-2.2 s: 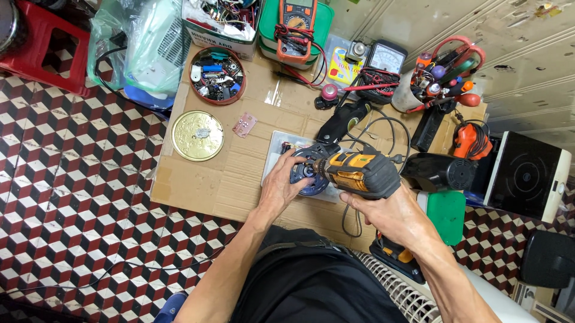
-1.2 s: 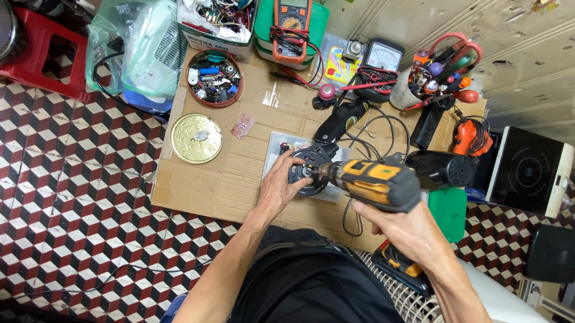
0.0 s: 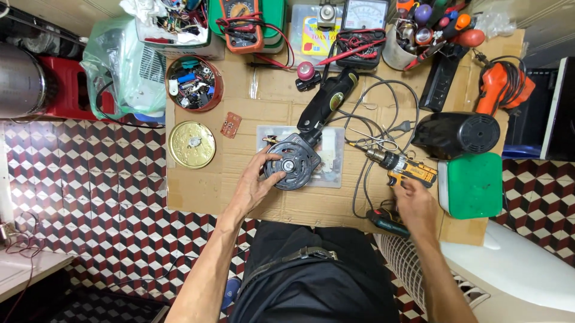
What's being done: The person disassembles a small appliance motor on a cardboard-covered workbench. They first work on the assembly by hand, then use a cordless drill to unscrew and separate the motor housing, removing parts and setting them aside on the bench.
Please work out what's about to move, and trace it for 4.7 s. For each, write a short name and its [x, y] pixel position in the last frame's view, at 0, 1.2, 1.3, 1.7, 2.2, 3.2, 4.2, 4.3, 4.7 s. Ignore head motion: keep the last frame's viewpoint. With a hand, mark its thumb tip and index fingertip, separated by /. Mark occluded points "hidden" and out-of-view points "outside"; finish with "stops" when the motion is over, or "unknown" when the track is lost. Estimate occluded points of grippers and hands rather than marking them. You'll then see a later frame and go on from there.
black round motor cover plate: [291, 163] [282, 167] [283, 166] [287, 162] [257, 108] [235, 105] stops
fan motor with black neck: [305, 141] [280, 143] [280, 143] [280, 143] [248, 171] [233, 182] [269, 168] [270, 166] [278, 159]
left hand: [285, 176]/[279, 157] [252, 151]/[257, 148] [250, 148]/[255, 147] [249, 150]/[254, 149] [251, 158]/[257, 157] [188, 160]/[191, 160] [277, 190]/[264, 145] [279, 189]/[265, 143] [281, 187]/[267, 141]
right hand: [395, 188]/[406, 185] [298, 178]/[303, 170] [298, 179]/[303, 172] [300, 174]/[300, 163] [263, 108]/[268, 105] [270, 181]/[270, 169] [372, 169]/[372, 171] [377, 153]/[378, 150] [397, 145]/[395, 140]

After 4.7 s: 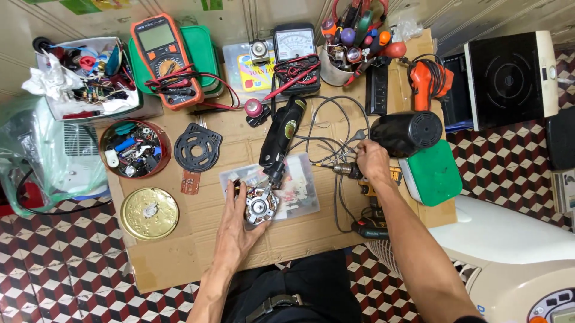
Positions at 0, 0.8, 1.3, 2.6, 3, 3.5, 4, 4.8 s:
fan motor with black neck: [261, 203] [263, 200] [257, 209] [257, 218] [253, 220] [248, 225] [246, 225] [241, 229]
steel forceps: [341, 153] [344, 144] [336, 162] [317, 194] [314, 208] [298, 208] stops
left hand: [269, 225]/[242, 183] [270, 223]/[241, 178] [267, 223]/[242, 182] [273, 224]/[248, 186] [274, 224]/[249, 187] [273, 225]/[247, 188] [273, 227]/[245, 189] [271, 229]/[239, 196]
right hand: [363, 150]/[360, 146] [354, 149]/[354, 146] [342, 176]/[339, 171] [315, 211]/[323, 199] [339, 233]/[341, 209] [326, 226]/[315, 207] [319, 214]/[312, 202] [332, 222]/[325, 210]

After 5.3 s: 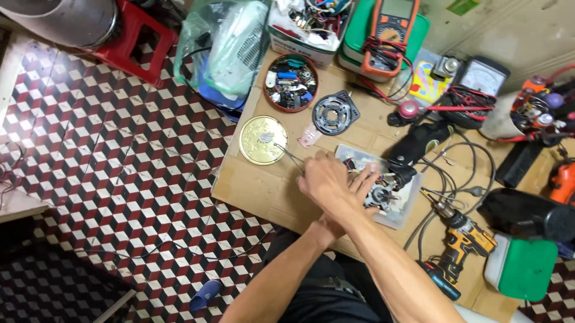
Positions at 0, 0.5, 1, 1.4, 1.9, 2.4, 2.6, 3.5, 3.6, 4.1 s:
yellow and black cordless drill: [464, 239] [464, 239] [464, 239] [464, 239] [464, 239] [464, 239] [464, 239] [465, 230] [465, 230] [473, 251]
fan motor with black neck: [383, 192] [376, 187] [388, 186] [377, 185] [380, 180] [373, 179] [373, 177] [381, 157] [380, 157] [390, 158]
steel forceps: [291, 156] [398, 159] [489, 216] [479, 212] [518, 205] stops
left hand: [376, 209]/[374, 171] [375, 211]/[358, 161] [388, 210]/[376, 167] [383, 207]/[369, 164] [392, 195]/[369, 168] [363, 163]/[374, 170] [362, 162]/[375, 170] [367, 132]/[386, 149] [366, 132]/[385, 149] [379, 131]/[391, 149]
right hand: [302, 180]/[312, 172] [310, 210]/[324, 184] [431, 226]/[441, 229] [421, 227]/[444, 222] [394, 238]/[406, 232] [393, 224]/[394, 214] [396, 225]/[397, 215] [448, 236]/[455, 242] [449, 235]/[453, 240] [462, 250]/[454, 252]

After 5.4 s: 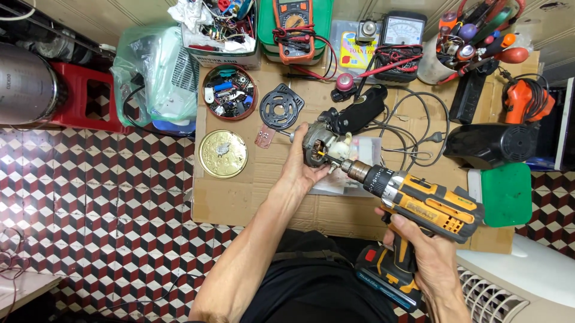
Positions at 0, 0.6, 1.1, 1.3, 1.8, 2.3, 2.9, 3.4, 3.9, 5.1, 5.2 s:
yellow and black cordless drill: [420, 206] [418, 203] [413, 209] [415, 203] [414, 210] [410, 210] [406, 212] [402, 215] [400, 214] [416, 206] [414, 202]
fan motor with black neck: [323, 144] [323, 146] [322, 149] [322, 151] [324, 151] [320, 153] [318, 156] [317, 162] stops
left hand: [303, 125]/[320, 136] [304, 127]/[318, 138] [303, 133]/[317, 140] [302, 136]/[315, 142] [306, 135]/[316, 139] [302, 137]/[316, 143] [301, 143]/[313, 146] [299, 150]/[312, 153] [296, 153]/[310, 156] stops
right hand: [397, 218]/[396, 202] [393, 215]/[391, 200] [385, 224]/[384, 210] [389, 214]/[378, 211] [383, 226]/[380, 216] [380, 224]/[378, 216] [379, 227]/[377, 224] [374, 229]/[373, 227] [374, 229]/[372, 228] [389, 221]/[381, 209] [387, 216]/[379, 207]

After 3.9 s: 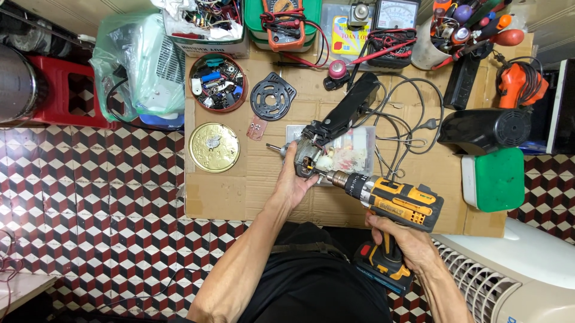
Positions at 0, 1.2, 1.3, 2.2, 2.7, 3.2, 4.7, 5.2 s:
yellow and black cordless drill: [396, 204] [411, 197] [408, 193] [399, 186] [400, 174] stops
right hand: [371, 219]/[369, 218] [386, 211]/[377, 199] [383, 206]/[375, 196] [375, 200]/[367, 193] [381, 189]/[373, 184] [382, 182]/[376, 179] stops

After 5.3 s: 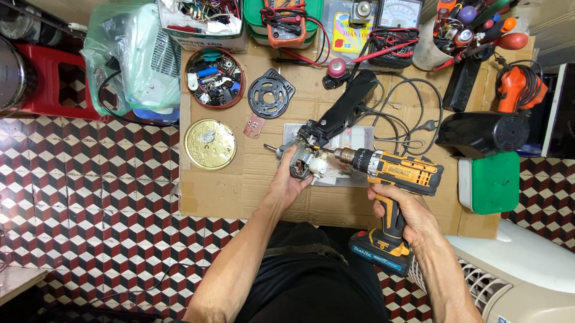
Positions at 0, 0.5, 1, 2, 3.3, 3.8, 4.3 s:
yellow and black cordless drill: [398, 174] [398, 176] [419, 188] [416, 212] stops
round gold tin lid: [210, 144] [210, 144] [210, 144] [217, 155] [256, 150] stops
left hand: [291, 148]/[304, 150] [291, 148]/[302, 150] [294, 150]/[299, 152] [260, 168]/[243, 156] [299, 189]/[290, 157] [316, 156]/[277, 153] [298, 140]/[290, 147]
right hand: [376, 186]/[373, 184] [375, 188]/[373, 186] [398, 200]/[392, 190] [396, 223]/[391, 213] [394, 227]/[385, 220] [394, 230]/[386, 219] [394, 229]/[388, 215]

